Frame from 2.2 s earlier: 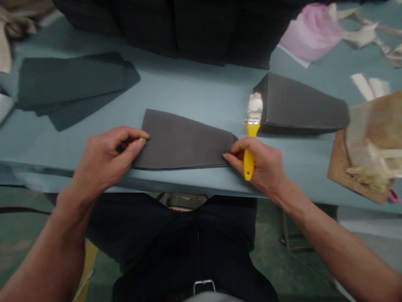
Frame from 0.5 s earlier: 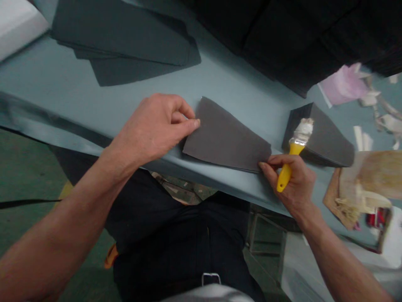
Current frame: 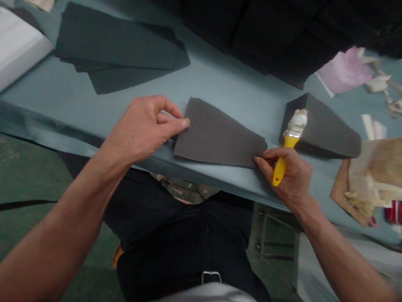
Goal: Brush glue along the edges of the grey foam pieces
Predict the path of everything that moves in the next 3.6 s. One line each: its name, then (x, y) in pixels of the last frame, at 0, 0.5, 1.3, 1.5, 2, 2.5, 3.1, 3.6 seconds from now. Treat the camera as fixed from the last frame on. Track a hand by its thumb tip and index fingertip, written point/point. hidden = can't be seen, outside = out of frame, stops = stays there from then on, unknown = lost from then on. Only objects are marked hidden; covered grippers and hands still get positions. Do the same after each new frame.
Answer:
left hand: (188, 124)/(180, 126) (187, 131)/(175, 134) (189, 129)/(181, 135) (190, 133)/(182, 137) (188, 129)/(181, 136) (186, 126)/(179, 134) stops

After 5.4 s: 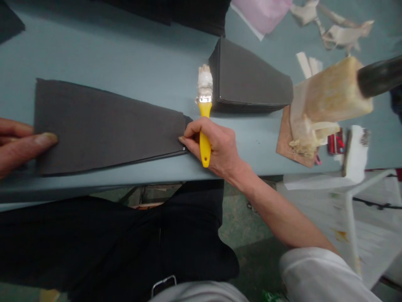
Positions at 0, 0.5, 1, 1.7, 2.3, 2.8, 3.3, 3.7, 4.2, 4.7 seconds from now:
tapered grey foam piece: (110, 128) (117, 127) (123, 131) (122, 129) (112, 125) (114, 123) (117, 125) stops

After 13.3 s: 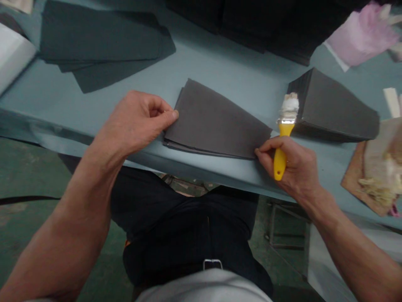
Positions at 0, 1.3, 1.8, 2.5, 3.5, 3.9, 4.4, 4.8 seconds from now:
yellow-handled glue brush: (285, 135) (284, 136) (284, 136) (285, 135) (287, 137) (289, 138) (295, 142) (265, 157)
left hand: (176, 116)/(172, 125) (174, 121)/(172, 124) (173, 120)/(170, 119) (173, 122)/(170, 117) (175, 119)/(173, 106) (173, 118)/(172, 104) (166, 115)/(165, 109) (197, 166)/(208, 143)
right hand: (257, 153)/(259, 155) (257, 152)/(259, 155) (257, 152)/(258, 155) (258, 152)/(258, 154) (260, 148)/(257, 151) (259, 148)/(258, 150) (262, 152)/(259, 155) (237, 171)/(237, 170)

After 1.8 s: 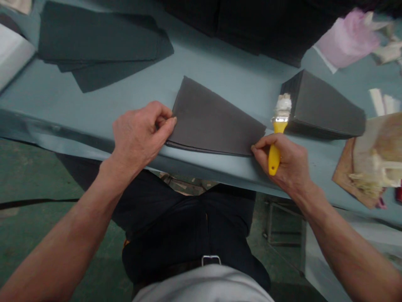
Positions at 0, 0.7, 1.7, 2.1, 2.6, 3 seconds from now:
yellow-handled glue brush: (278, 133) (279, 133) (281, 134) (283, 135) (289, 139) (260, 153)
left hand: (172, 119)/(168, 118) (172, 121)/(169, 117) (174, 118)/(172, 105) (172, 116)/(170, 103) (165, 113)/(164, 108) (195, 164)/(206, 140)
right hand: (253, 149)/(254, 152) (254, 150)/(254, 151) (256, 146)/(253, 148) (255, 145)/(254, 147) (258, 149)/(255, 152) (234, 168)/(234, 167)

